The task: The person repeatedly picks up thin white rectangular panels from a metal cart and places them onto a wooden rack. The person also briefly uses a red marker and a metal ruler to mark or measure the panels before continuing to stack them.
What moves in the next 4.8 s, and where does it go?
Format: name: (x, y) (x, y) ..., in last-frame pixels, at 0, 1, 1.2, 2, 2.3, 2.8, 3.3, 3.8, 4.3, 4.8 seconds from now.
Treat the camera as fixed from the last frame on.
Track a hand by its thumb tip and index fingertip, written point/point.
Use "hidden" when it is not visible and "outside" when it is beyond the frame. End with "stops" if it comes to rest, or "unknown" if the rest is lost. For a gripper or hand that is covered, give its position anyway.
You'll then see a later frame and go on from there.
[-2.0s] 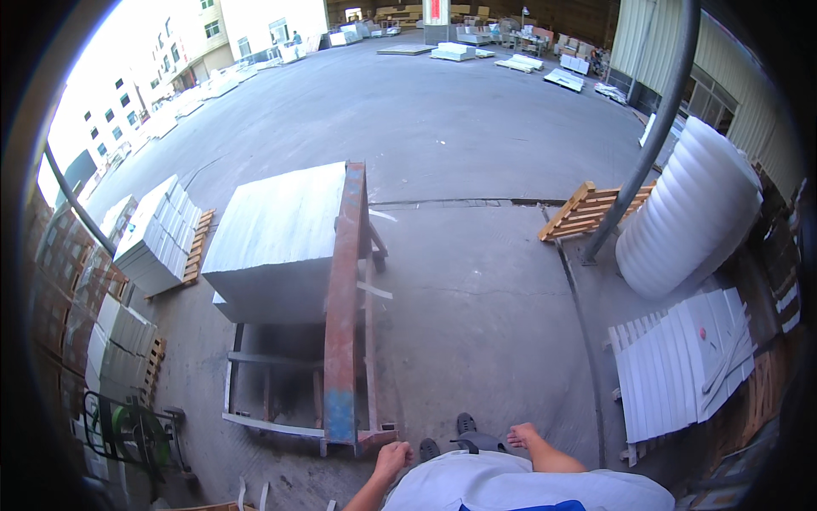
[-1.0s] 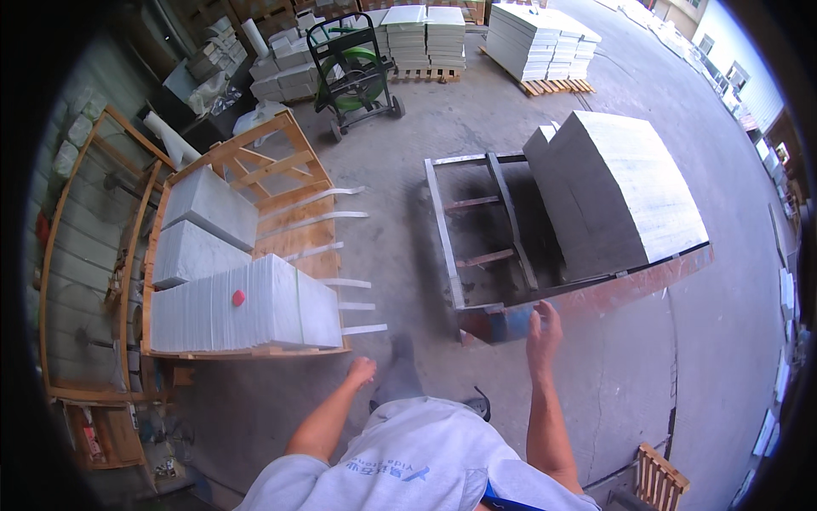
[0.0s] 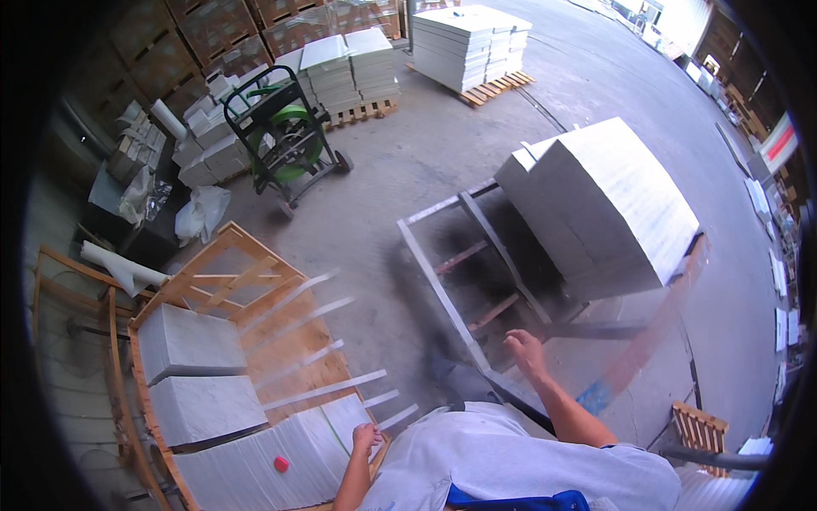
left hand: (372, 425)/(377, 430) (292, 254)/(293, 259) (295, 211)/(296, 217) (325, 165)/(324, 169) (337, 130)/(336, 134) (378, 112)/(375, 116) (422, 96)/(419, 99) (483, 92)/(478, 93) (521, 99)/(517, 103) (588, 113)/(585, 116)
right hand: (512, 340)/(510, 336) (439, 277)/(440, 282) (430, 287)/(430, 290) (424, 197)/(422, 202) (404, 188)/(399, 192) (417, 180)/(412, 183) (494, 153)/(491, 155) (461, 155)/(458, 155) (515, 157)/(513, 158) (558, 156)/(545, 167)

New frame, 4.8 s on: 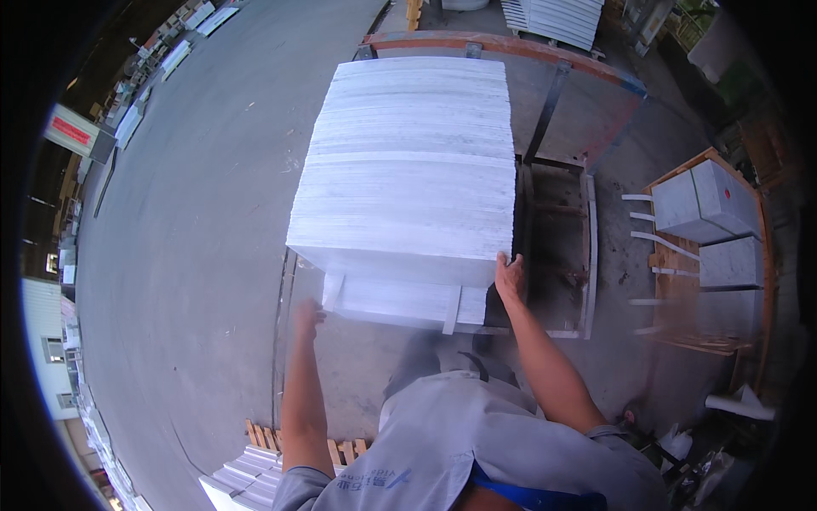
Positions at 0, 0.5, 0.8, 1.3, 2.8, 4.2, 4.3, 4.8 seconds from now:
pair of white stone panels: (398, 266) (399, 263) (396, 267) (404, 270) (401, 307) (564, 381) (571, 380) (606, 354)
left hand: (311, 301)/(318, 304) (293, 236)/(295, 237) (290, 233)/(292, 238) (288, 247)/(293, 250) (300, 285)/(296, 293) (496, 324)/(486, 327) (504, 321)/(496, 322) (535, 323)/(522, 325)
right hand: (502, 253)/(515, 259) (498, 255)/(507, 264) (494, 252)/(504, 262) (499, 267)/(508, 270) (467, 308)/(463, 312) (622, 420)/(623, 418) (635, 417)/(631, 416) (664, 374)/(660, 373)

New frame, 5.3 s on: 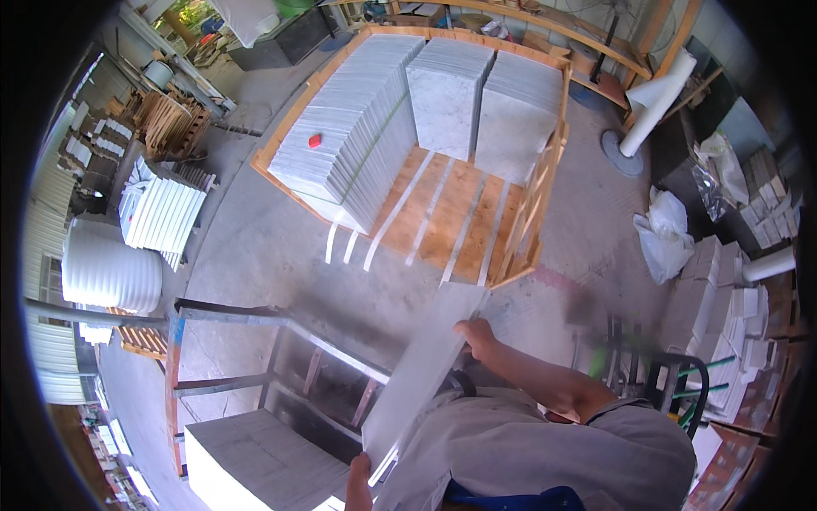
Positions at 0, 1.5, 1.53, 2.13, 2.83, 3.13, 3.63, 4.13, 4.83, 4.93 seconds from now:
pair of white stone panels: (419, 373) (400, 268) (400, 269) (399, 235) (421, 196) (424, 188) (425, 152) (428, 142) (428, 133) (429, 132)
left hand: (363, 458)/(365, 461) (352, 330)/(357, 340) (353, 328)/(358, 338) (365, 264)/(374, 270) (374, 223)/(385, 225) (371, 198)/(380, 202) (377, 133)/(379, 138) (380, 124)/(379, 126) (387, 106)/(386, 112) (389, 104)/(388, 112)
right hand: (455, 329)/(454, 327) (412, 200)/(415, 206) (412, 200)/(415, 206) (376, 232)/(383, 240) (425, 152)/(428, 159) (440, 150)/(441, 157) (456, 139)/(453, 143) (459, 129)/(455, 132) (455, 121)/(452, 124) (458, 120)/(454, 122)

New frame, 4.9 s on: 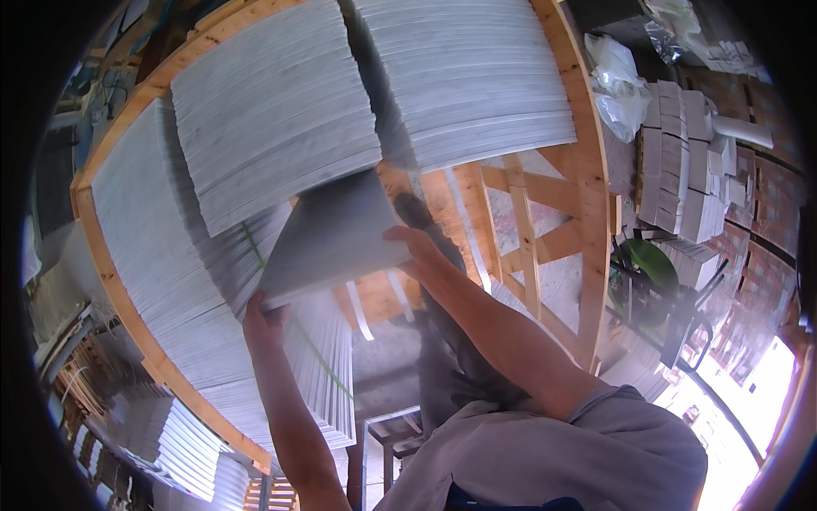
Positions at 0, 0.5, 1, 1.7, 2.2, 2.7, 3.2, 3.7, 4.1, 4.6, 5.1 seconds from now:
pair of white stone panels: (334, 240) (296, 200) (293, 197) (309, 144) stops
left hand: (258, 292)/(263, 287) (223, 246)/(233, 240) (211, 232)/(216, 226) (345, 303)/(347, 299) (381, 414)/(383, 413) (395, 419)/(397, 414) (435, 406)/(436, 403) (496, 411)/(497, 407) (526, 407)/(524, 404) (566, 402)/(567, 400) (587, 402)/(586, 395)
right hand: (390, 232)/(382, 233) (381, 198)/(357, 209) (411, 226)/(404, 229) (531, 278)/(525, 273) (581, 307)/(587, 303) (584, 299)/(590, 297) (578, 299)/(582, 293) (572, 312)/(577, 296) (556, 263)/(555, 245) (566, 295)/(562, 287) (515, 403)/(517, 398)

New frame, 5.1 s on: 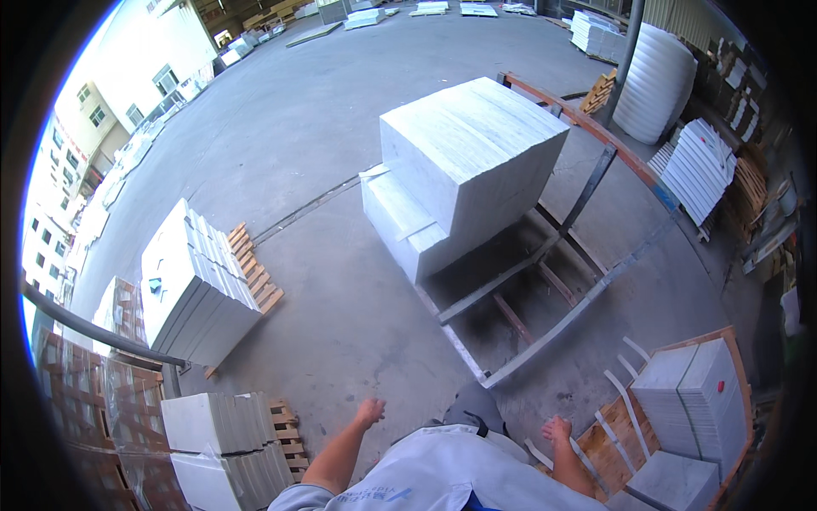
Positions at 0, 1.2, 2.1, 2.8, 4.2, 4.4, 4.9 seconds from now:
left hand: (384, 404)/(383, 408) (319, 314)/(321, 322) (323, 233)/(324, 242) (386, 127)/(384, 134) (382, 126)/(380, 135) (384, 127)/(380, 136) (373, 135)/(374, 142)
right hand: (554, 417)/(551, 421) (474, 231)/(473, 239) (468, 190)/(468, 209) (469, 202)/(472, 221) (463, 205)/(461, 220) (465, 206)/(463, 221) (454, 209)/(459, 223)

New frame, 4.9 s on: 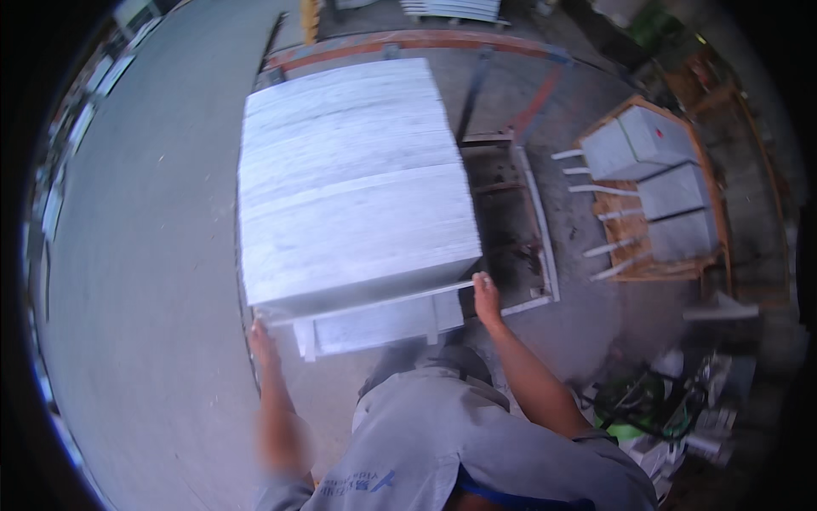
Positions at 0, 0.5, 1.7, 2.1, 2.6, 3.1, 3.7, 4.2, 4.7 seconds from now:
single white stone panel: (370, 304) (381, 322) (514, 384) (572, 384) (604, 356) (671, 286) (667, 244) (655, 219) (668, 205)
left hand: (258, 324)/(263, 323) (279, 349)/(281, 347) (453, 392)/(451, 374) (538, 365)/(535, 360) (568, 329)/(565, 326) (640, 259)/(633, 264) (656, 234)/(647, 236) (667, 185)/(659, 189) (692, 179)/(686, 181)
right hand: (476, 275)/(480, 274) (422, 317)/(424, 314) (563, 411)/(560, 407) (603, 421)/(602, 416) (634, 391)/(635, 387) (698, 334)/(702, 328) (703, 260)/(700, 258) (683, 243)/(680, 243) (687, 237)/(683, 238)

